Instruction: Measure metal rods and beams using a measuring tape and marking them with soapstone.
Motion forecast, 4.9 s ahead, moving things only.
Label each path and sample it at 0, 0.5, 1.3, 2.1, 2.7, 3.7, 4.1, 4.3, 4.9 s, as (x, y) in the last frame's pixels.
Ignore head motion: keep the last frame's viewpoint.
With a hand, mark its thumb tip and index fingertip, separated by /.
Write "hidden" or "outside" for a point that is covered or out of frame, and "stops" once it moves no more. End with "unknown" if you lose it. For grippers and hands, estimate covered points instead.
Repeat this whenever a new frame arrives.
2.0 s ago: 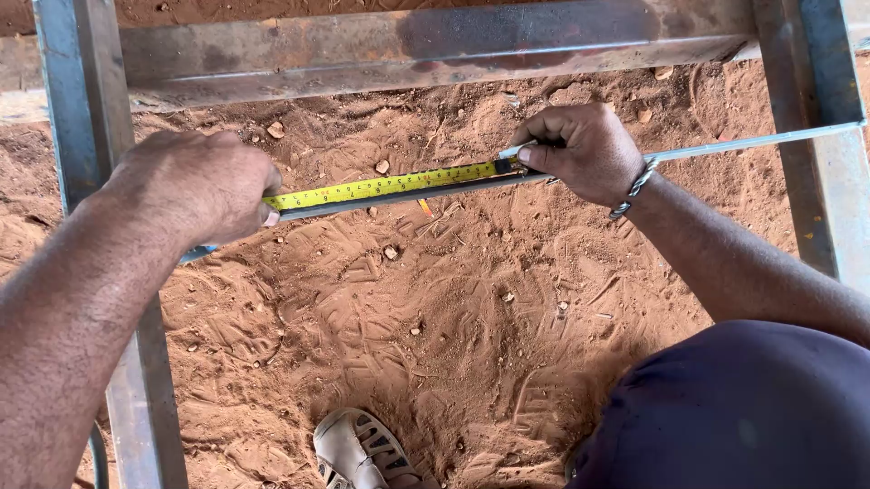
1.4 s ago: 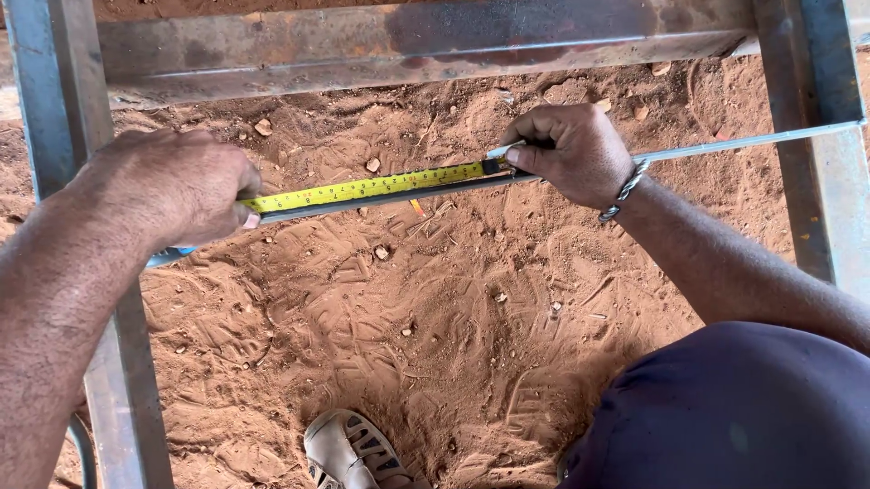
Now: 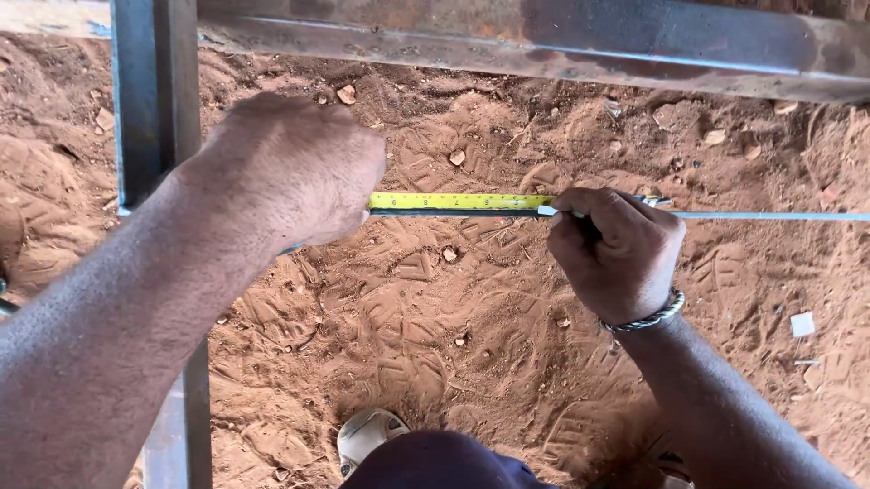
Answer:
blue tape measure with yellow blade: (469, 202) (469, 203) (465, 202) (409, 196) (360, 195) (356, 197) (378, 196) (374, 194) (381, 181)
white soapstone stick: (549, 211) (547, 209) (545, 219) (567, 164) (507, 167) (511, 171) (518, 170) (526, 160) (421, 195)
left hand: (332, 215)/(315, 201) (328, 210)/(314, 200) (324, 215)/(312, 198) (275, 243)/(237, 226) (204, 237)/(189, 211) (224, 240)/(185, 216) (185, 228)/(147, 204) (207, 221)/(163, 199) (203, 197)/(164, 181)
right hand: (567, 211)/(562, 200) (566, 207)/(559, 203) (568, 208)/(561, 213) (589, 153)/(587, 152) (516, 170)/(515, 163) (516, 171)/(518, 163) (523, 177)/(530, 162) (532, 159)/(541, 161) (439, 184)/(427, 180)

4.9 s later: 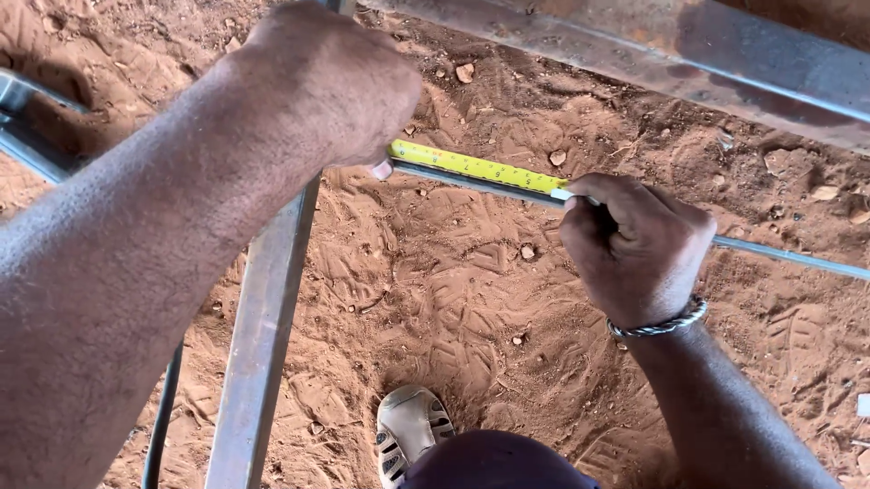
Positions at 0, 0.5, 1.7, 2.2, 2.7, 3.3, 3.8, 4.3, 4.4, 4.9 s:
blue tape measure with yellow blade: (496, 173) (497, 171) (498, 172) (494, 162) (376, 154) (383, 151) (392, 153) stops
white soapstone stick: (564, 196) (558, 197) (554, 204) (630, 171) (539, 171) (535, 167) stops
left hand: (327, 151)/(296, 129) (331, 148)/(310, 134) (313, 186)/(283, 171) (286, 191)/(247, 168) (239, 140)/(211, 135) (254, 140)/(248, 136) (270, 134)/(261, 147) (272, 137)/(263, 143) (271, 135)/(259, 141) (270, 141)/(267, 141)
right hand: (586, 189)/(575, 182) (582, 188)/(571, 187) (584, 193)/(570, 195) (666, 166)/(664, 161) (556, 173)/(552, 158) (549, 178)/(545, 163) (546, 176)/(544, 162) (546, 177)/(544, 163) (546, 177)/(543, 161) (554, 162)/(552, 155)

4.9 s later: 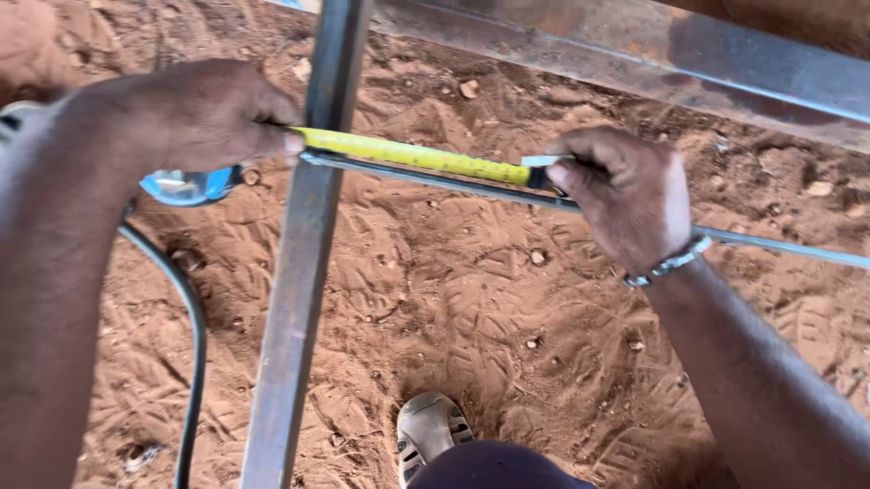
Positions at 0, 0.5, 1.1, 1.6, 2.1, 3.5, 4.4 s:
blue tape measure with yellow blade: (408, 155) (418, 159) (395, 150) (396, 150) (397, 148) (283, 126) (292, 125)
white soapstone stick: (541, 160) (518, 166) (452, 170) (454, 171) (451, 176) hidden hidden
left hand: (291, 150)/(287, 150) (303, 150)/(305, 152) (301, 144)/(302, 141) (300, 147)/(301, 138) (305, 147)/(303, 140) (168, 125)/(166, 116) (184, 121)/(193, 113)
right hand: (557, 158)/(555, 152) (539, 157)/(544, 153) (468, 167)/(460, 157) (472, 159)/(465, 159) (470, 165)/(460, 164) (425, 139)/(418, 121) (425, 141)/(416, 123)

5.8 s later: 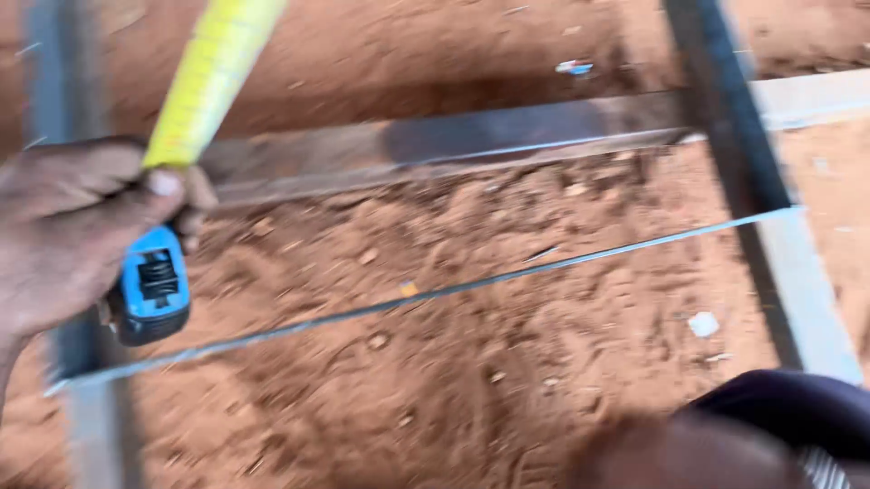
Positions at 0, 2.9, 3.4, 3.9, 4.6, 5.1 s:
blue tape measure with yellow blade: (183, 129) hidden hidden outside outside outside
right hand: (604, 397)/(611, 394) outside outside/(407, 2) outside outside outside

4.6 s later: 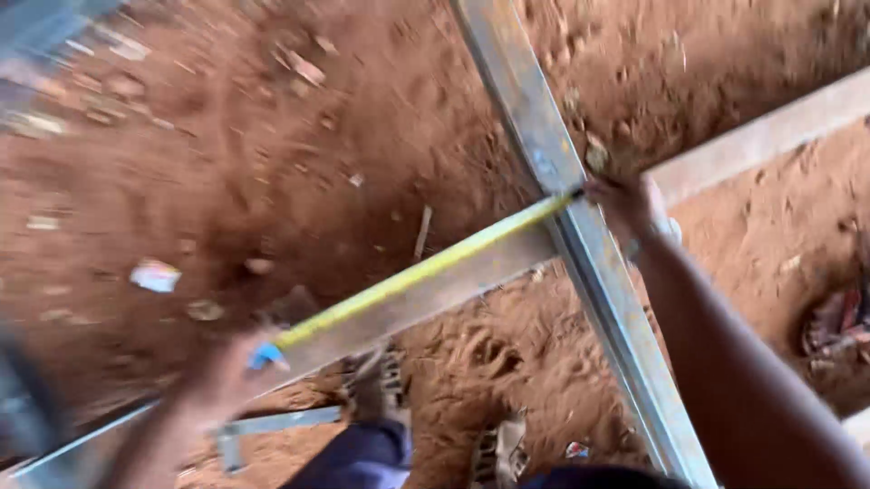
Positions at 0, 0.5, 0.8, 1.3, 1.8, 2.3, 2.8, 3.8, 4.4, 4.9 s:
blue tape measure with yellow blade: (421, 272) (397, 260) (400, 259) (409, 251) (408, 253) stops
white soapstone stick: hidden hidden hidden (590, 207) (507, 220) (504, 223) (573, 182) (507, 224) (499, 224) (498, 224)
left hand: (289, 370)/(282, 347) (281, 333)/(277, 311) (292, 331)/(277, 319) (283, 332)/(272, 321) (284, 333)/(271, 324) (282, 333)/(271, 326) (283, 334)/(269, 326) stops
right hand: (590, 186)/(596, 208) (549, 180)/(567, 189) (548, 182)/(563, 188) (579, 198)/(574, 185) (515, 222)/(521, 216) (510, 221)/(506, 218) (557, 179)/(563, 182) (513, 222)/(507, 216) stops

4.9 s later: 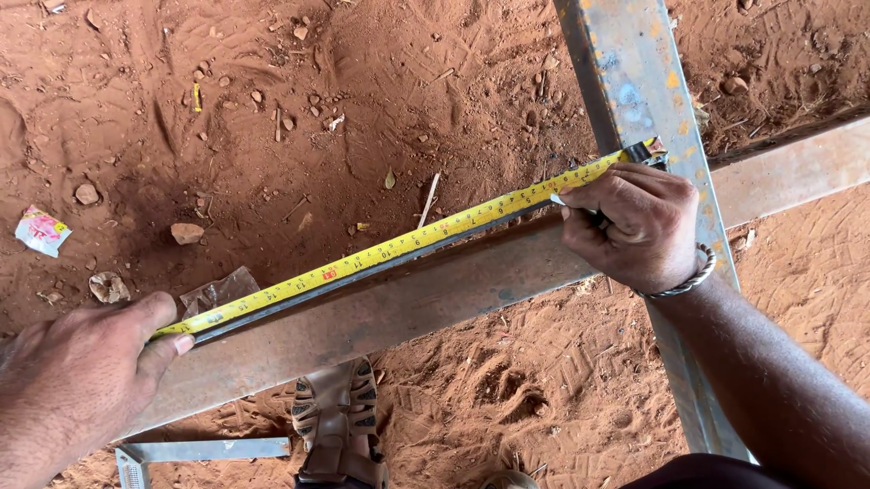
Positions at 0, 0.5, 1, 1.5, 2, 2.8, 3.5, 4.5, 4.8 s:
blue tape measure with yellow blade: (400, 246) (397, 247) (395, 246) (396, 250) (386, 248) (364, 261) (361, 262) (365, 259) (367, 259)
white soapstone stick: (559, 200) (557, 200) (558, 197) (560, 202) (689, 143) (532, 173) (533, 173) (473, 215) (447, 243)
left hand: (186, 345)/(159, 337) (186, 345)/(160, 339) (189, 342)/(163, 340) (190, 339)/(168, 335) (183, 337)/(168, 322) (202, 339)/(180, 335) (203, 335)/(195, 319) (211, 337)/(192, 328) (201, 338)/(188, 327)
right hand: (575, 200)/(573, 192) (576, 201)/(576, 199) (575, 200)/(576, 196) (577, 202)/(575, 199) (661, 134)/(671, 128) (537, 178)/(538, 166) (535, 178)/(537, 166) (496, 205)/(497, 201) (452, 244)/(448, 232)

